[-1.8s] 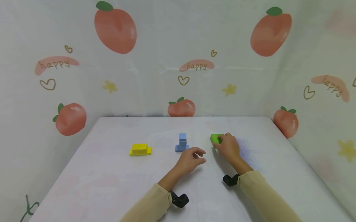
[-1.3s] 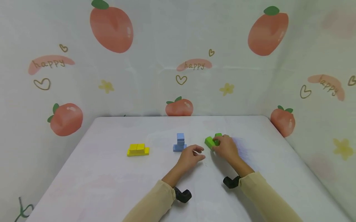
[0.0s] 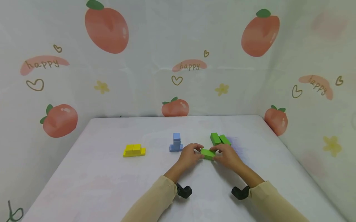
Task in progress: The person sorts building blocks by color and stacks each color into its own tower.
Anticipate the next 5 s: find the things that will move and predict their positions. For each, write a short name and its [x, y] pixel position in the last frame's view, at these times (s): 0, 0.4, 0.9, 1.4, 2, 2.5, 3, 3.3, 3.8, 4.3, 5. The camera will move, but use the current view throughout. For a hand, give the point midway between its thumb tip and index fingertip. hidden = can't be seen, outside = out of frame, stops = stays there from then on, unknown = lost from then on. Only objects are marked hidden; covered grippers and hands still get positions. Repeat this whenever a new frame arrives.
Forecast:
green rectangular block: [215, 139] [215, 139] [215, 139] [215, 139] [214, 138] [214, 141] [215, 140] [213, 141] [212, 143] [212, 145] [212, 147]
right hand: [211, 156] [213, 154] [214, 152] [218, 141] [215, 140] [217, 141] [217, 140] [216, 141] [215, 144] [214, 147] [215, 148]

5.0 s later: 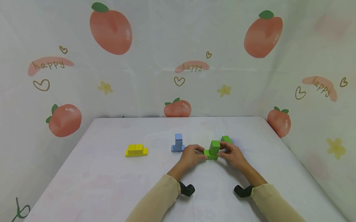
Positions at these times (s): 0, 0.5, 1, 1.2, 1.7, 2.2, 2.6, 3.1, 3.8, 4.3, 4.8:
right hand: [217, 149] [216, 150] [218, 150] [217, 150] [216, 151] [215, 150] [216, 149] [225, 141] [226, 139] [226, 141] [224, 135]

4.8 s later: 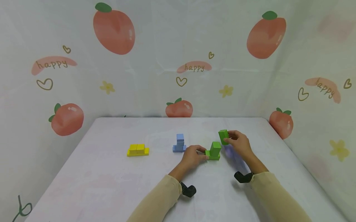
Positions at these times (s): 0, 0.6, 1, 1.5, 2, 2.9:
right hand: [226, 136] [224, 134] [222, 136] [220, 139] [220, 140] [224, 145]

